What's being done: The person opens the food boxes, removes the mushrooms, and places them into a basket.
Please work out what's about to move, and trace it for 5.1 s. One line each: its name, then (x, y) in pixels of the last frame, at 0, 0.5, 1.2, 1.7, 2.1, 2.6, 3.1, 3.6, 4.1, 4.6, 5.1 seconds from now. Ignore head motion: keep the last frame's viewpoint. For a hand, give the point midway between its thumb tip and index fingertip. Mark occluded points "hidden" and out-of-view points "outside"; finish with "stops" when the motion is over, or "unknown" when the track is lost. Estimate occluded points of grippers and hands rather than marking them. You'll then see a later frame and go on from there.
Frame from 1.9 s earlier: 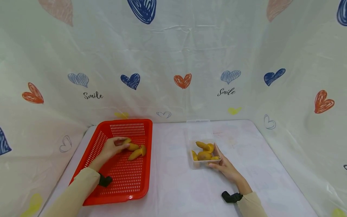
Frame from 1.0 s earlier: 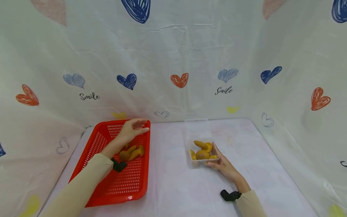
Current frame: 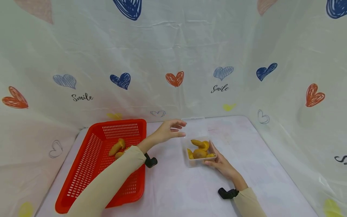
yellow-brown toy mushroom: (200, 154) (200, 154) (200, 153) (200, 153) (201, 152) (202, 147) (193, 137) (166, 127) (137, 130) (120, 141) (113, 148)
left hand: (184, 131) (200, 146) (201, 156) (201, 157) (202, 156) (205, 149) (193, 138) (164, 127) (135, 130) (118, 139) (111, 146)

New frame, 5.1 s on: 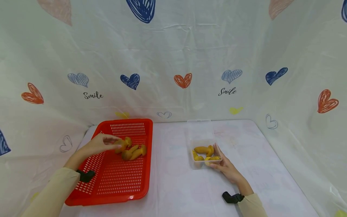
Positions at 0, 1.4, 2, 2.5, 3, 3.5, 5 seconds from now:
yellow-brown toy mushroom: (120, 146) (123, 163) stops
left hand: (118, 144) (131, 142) (165, 130) (196, 138) (211, 151) (214, 157) (218, 154)

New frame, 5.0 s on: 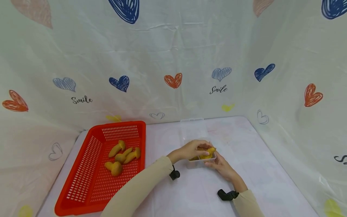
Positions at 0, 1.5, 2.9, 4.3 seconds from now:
yellow-brown toy mushroom: (208, 153) (148, 131) (110, 152) hidden
left hand: (211, 152) (148, 127) (108, 149) (146, 130)

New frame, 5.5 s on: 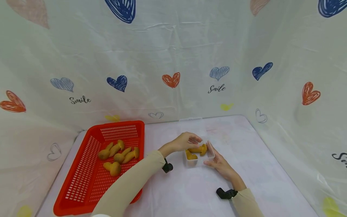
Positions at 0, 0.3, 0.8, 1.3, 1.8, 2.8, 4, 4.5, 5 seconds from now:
yellow-brown toy mushroom: (199, 149) (199, 149) (201, 149) (202, 149) (202, 150) (203, 148) (178, 133) (152, 132) (128, 144)
left hand: (199, 145) (203, 147) (205, 148) (205, 150) (205, 151) (206, 148) (181, 133) (155, 131) (131, 140)

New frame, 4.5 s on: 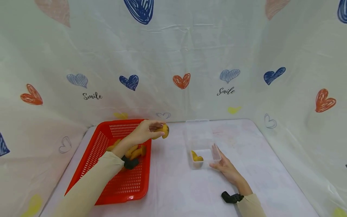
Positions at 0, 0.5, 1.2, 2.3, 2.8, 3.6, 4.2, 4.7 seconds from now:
yellow-brown toy mushroom: (162, 131) (138, 141) (128, 154) (121, 186) stops
left hand: (163, 130) (139, 137) (129, 151) (148, 138) (177, 139) (203, 157) (200, 163) (199, 163)

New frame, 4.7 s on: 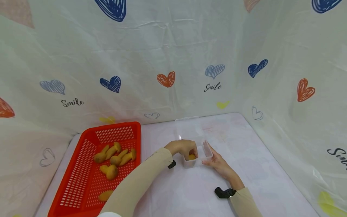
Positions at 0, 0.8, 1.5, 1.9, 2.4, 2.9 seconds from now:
yellow-brown toy mushroom: (191, 156) (197, 153) (202, 143) (192, 140) (166, 133) (133, 134)
left hand: (191, 161) (198, 155) (202, 144) (193, 140) (166, 133) (133, 133)

